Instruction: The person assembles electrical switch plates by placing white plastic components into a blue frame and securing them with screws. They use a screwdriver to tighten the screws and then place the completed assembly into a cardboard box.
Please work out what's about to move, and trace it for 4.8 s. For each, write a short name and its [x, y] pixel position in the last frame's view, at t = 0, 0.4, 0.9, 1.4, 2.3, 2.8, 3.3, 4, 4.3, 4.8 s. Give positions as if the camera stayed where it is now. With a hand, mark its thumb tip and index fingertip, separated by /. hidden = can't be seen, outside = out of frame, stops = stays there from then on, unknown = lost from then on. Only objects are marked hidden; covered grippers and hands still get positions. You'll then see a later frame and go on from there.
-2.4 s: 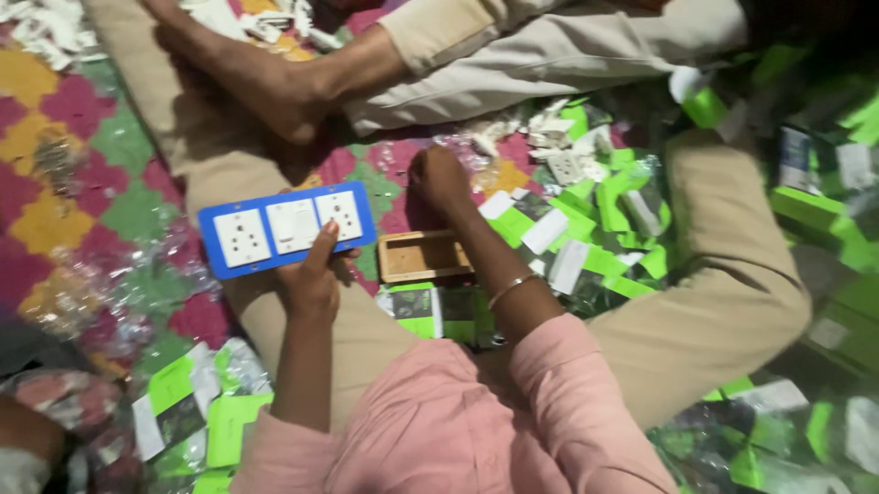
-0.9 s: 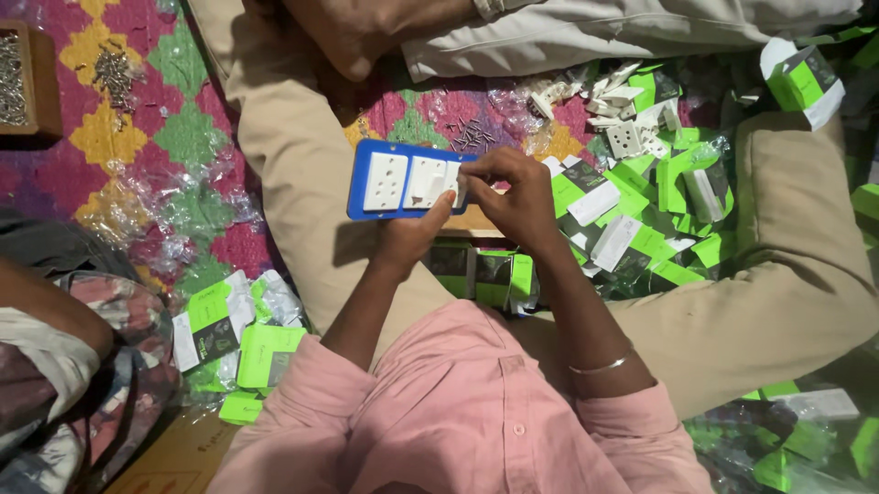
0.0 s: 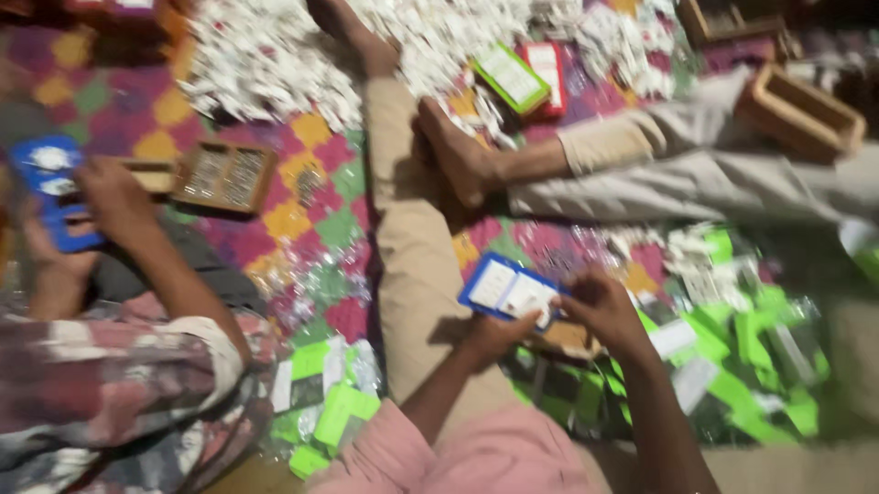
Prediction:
blue switch plate with white sockets: [515, 294] [481, 281] [457, 268] [470, 273] [487, 283] [492, 282] [483, 278] [505, 279] [509, 288] [513, 299]
left hand: [536, 317]/[535, 299] [510, 303]/[506, 288] [489, 278]/[481, 262] [493, 294]/[491, 274] [513, 309]/[514, 294] [516, 307]/[520, 300] [506, 300]/[506, 287] [534, 329]/[533, 325] [539, 371]/[562, 329] [507, 350]/[556, 318]
right hand: [558, 302]/[565, 288] [578, 276]/[577, 274] [555, 250]/[558, 248] [583, 266]/[584, 257] [538, 317]/[539, 308] [538, 322]/[536, 308] [517, 329]/[527, 302] [573, 304]/[564, 290] [581, 309]/[573, 294] [581, 313]/[571, 300]

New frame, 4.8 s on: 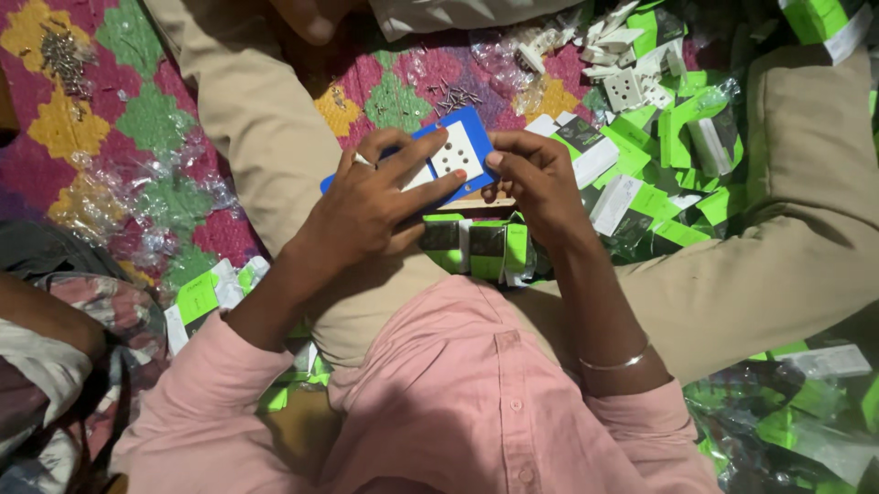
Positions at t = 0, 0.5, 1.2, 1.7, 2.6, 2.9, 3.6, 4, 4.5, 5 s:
blue switch plate with white sockets: [409, 165] [391, 151] [262, 135] [224, 149] [238, 122] [263, 126] [456, 187] [457, 182] [457, 182] [455, 175]
left hand: [416, 228]/[462, 178] [390, 204]/[408, 140] [259, 182]/[235, 90] [223, 198]/[196, 107] [242, 180]/[196, 82] [266, 176]/[224, 86] [443, 198]/[452, 136] [447, 193]/[456, 131] [452, 196]/[460, 130] [440, 193]/[452, 129]
right hand: [492, 160]/[480, 146] [491, 141]/[477, 135] [349, 97]/[344, 84] [324, 70]/[327, 74] [398, 107]/[403, 105] [398, 105]/[402, 104] [490, 155]/[489, 143] [493, 155]/[494, 140] [496, 161]/[495, 142] [504, 157]/[503, 142]

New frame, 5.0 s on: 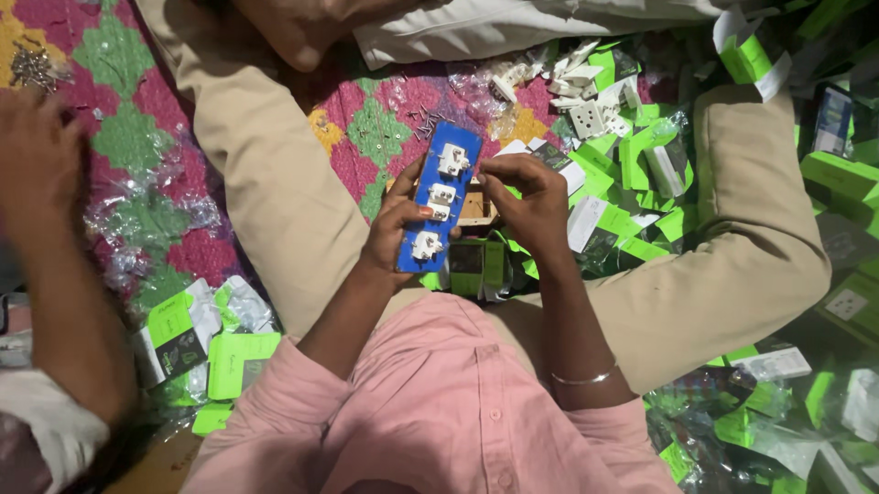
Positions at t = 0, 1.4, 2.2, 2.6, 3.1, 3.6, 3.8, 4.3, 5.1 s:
blue switch plate with white sockets: [439, 196] [445, 186] [446, 185] [439, 189] [432, 188] [432, 189] [432, 189] [432, 188] [422, 189]
left hand: [426, 212]/[436, 154] [432, 194]/[441, 138] [432, 192]/[440, 140] [423, 199]/[431, 143] [415, 201]/[421, 141] [414, 202]/[423, 141] [415, 202]/[422, 143] [411, 204]/[420, 144] [400, 201]/[403, 139]
right hand: [484, 180]/[484, 166] [473, 165]/[478, 156] [474, 166]/[481, 146] [467, 171]/[472, 159] [460, 178]/[466, 168] [459, 181]/[466, 168] [462, 184]/[467, 157] [465, 184]/[469, 156] [453, 189]/[456, 170]

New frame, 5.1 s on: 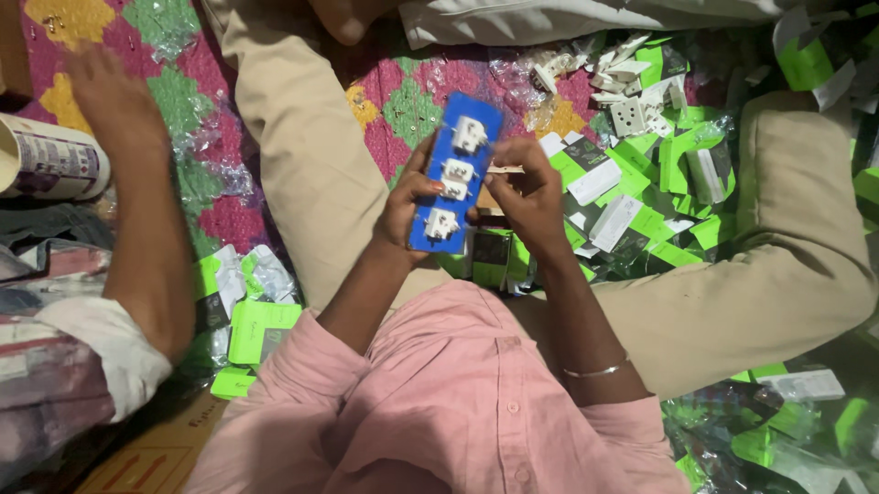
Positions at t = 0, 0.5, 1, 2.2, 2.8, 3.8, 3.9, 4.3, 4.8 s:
blue switch plate with white sockets: [456, 174] [292, 117] [266, 114] [468, 180] [480, 187] stops
left hand: [433, 185]/[440, 123] [275, 142]/[271, 87] [253, 146]/[279, 92] [456, 192]/[464, 137] [472, 205]/[483, 147] stops
right hand: [486, 178]/[492, 158] [425, 132]/[430, 127] [377, 109]/[380, 104] [527, 160]/[529, 150] [520, 166]/[521, 152] [509, 163]/[513, 153] stops

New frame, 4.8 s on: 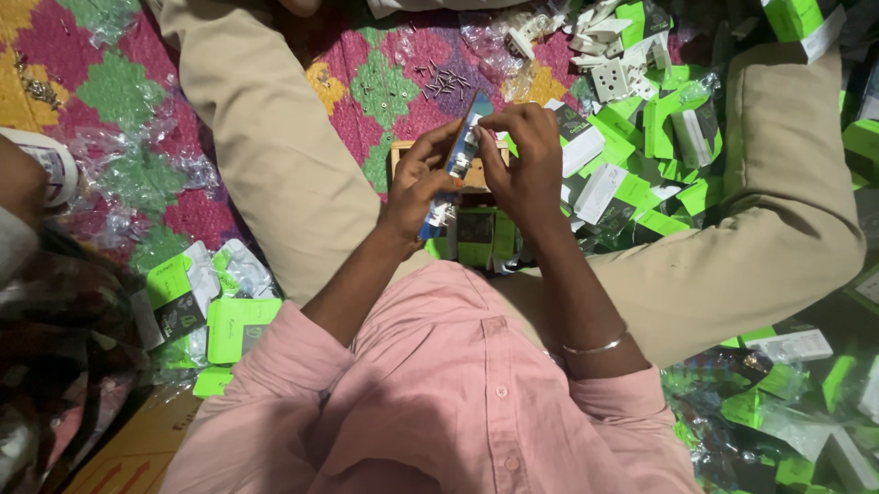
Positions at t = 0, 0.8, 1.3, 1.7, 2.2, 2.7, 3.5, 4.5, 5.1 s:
left hand: [455, 183]/[460, 124] [460, 187]/[468, 127] [461, 188]/[470, 128] [461, 189]/[470, 129] [459, 189]/[472, 133] [460, 194]/[474, 137] [461, 198]/[476, 140] stops
right hand: [480, 133]/[486, 123] [483, 138]/[492, 126] [486, 128]/[498, 106] [490, 136]/[495, 91] [493, 134]/[490, 102] [497, 127]/[490, 103] [494, 141]/[492, 111] [490, 146]/[490, 111] [494, 136]/[490, 109]

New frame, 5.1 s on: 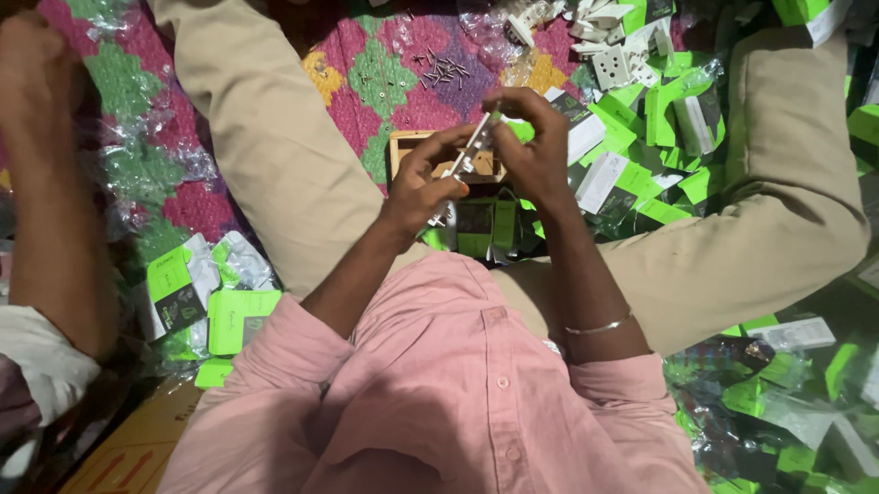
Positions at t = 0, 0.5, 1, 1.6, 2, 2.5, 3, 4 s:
blue switch plate with white sockets: [456, 165] [458, 162] [446, 144] [431, 140] [442, 141] [481, 117] [442, 154] [450, 116]
orange wooden box: [448, 156] [448, 156] [448, 156] [448, 156] [448, 156] [448, 156] [448, 156] [458, 97]
left hand: [461, 192]/[475, 129] [459, 191]/[473, 129] [434, 163]/[439, 97] [409, 151]/[417, 89] [441, 170]/[443, 92] [437, 176]/[417, 74] [416, 186]/[427, 123] [425, 152]/[433, 74]
right hand: [492, 123]/[488, 96] [492, 127]/[486, 97] [524, 103]/[522, 75] [462, 135]/[465, 105] [499, 108]/[497, 98] [550, 113]/[548, 86] [500, 154]/[507, 138] [487, 139]/[505, 75]

